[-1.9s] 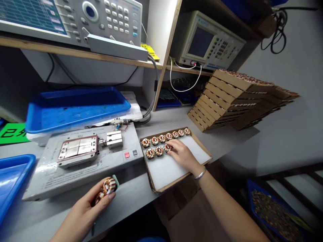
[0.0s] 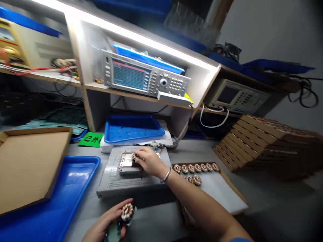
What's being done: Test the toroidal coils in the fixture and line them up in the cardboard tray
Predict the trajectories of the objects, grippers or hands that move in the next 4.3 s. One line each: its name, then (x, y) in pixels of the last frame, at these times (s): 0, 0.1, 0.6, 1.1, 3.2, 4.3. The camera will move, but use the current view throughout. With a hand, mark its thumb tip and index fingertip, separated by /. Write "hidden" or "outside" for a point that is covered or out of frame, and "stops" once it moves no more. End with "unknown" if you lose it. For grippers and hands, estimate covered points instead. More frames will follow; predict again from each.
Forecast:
copper toroidal coil on green base: (135, 159) (155, 153) (207, 180) stops
copper toroidal coil on green base: (128, 212) (131, 212) (151, 210) (154, 211) (134, 159) (213, 179)
copper toroidal coil on green base: (114, 232) (117, 234) (141, 228) (144, 228) (128, 213) (153, 205)
left hand: (125, 207)/(132, 201) (131, 207)/(135, 202) (151, 205)/(151, 200) (154, 205)/(153, 200) (126, 206)/(131, 203) (149, 200)/(156, 199)
right hand: (137, 160)/(133, 155) (155, 158)/(153, 146) (210, 183)/(205, 175) (209, 182)/(205, 175) (133, 160)/(130, 156) (217, 182)/(211, 175)

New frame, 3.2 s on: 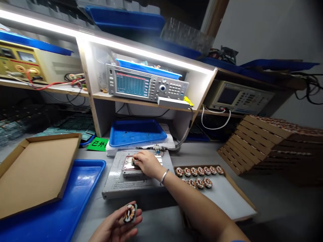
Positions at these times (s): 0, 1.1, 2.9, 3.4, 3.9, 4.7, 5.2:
copper toroidal coil on green base: (135, 161) (216, 181) hidden (217, 180) stops
copper toroidal coil on green base: (130, 213) (154, 206) (178, 153) (226, 180) stops
left hand: (128, 205)/(134, 204) (150, 201)/(157, 200) unknown
right hand: (134, 162)/(132, 158) (220, 183)/(213, 176) (180, 158)/(177, 148) (228, 183)/(221, 172) (228, 182)/(222, 173) (227, 181)/(222, 174) (223, 185)/(217, 173)

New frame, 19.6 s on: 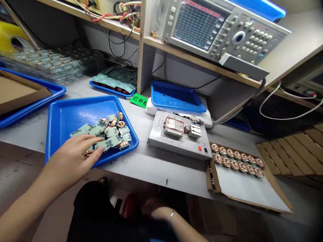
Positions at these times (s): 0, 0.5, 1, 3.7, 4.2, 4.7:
copper toroidal coil on green base: hidden hidden hidden (276, 170) (276, 180) (285, 182)
left hand: (105, 150)/(106, 141) (114, 151)/(114, 137) (115, 149)/(112, 144) unknown

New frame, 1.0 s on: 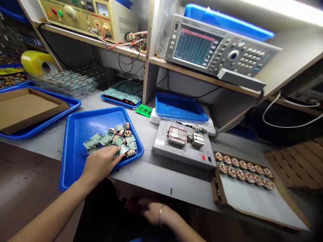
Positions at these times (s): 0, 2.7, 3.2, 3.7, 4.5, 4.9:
copper toroidal coil on green base: hidden (276, 173) (282, 185) (289, 187) (282, 177) (282, 177)
copper toroidal coil on green base: hidden hidden hidden (183, 171) (183, 130) (180, 130)
handful of toroidal coils: hidden hidden hidden (175, 182) (158, 176) (158, 170)
right hand: (139, 212)/(134, 207) (280, 177)/(277, 167) (282, 188)/(276, 182) (287, 186)/(280, 173) (185, 131)/(181, 125) (181, 131)/(176, 127)

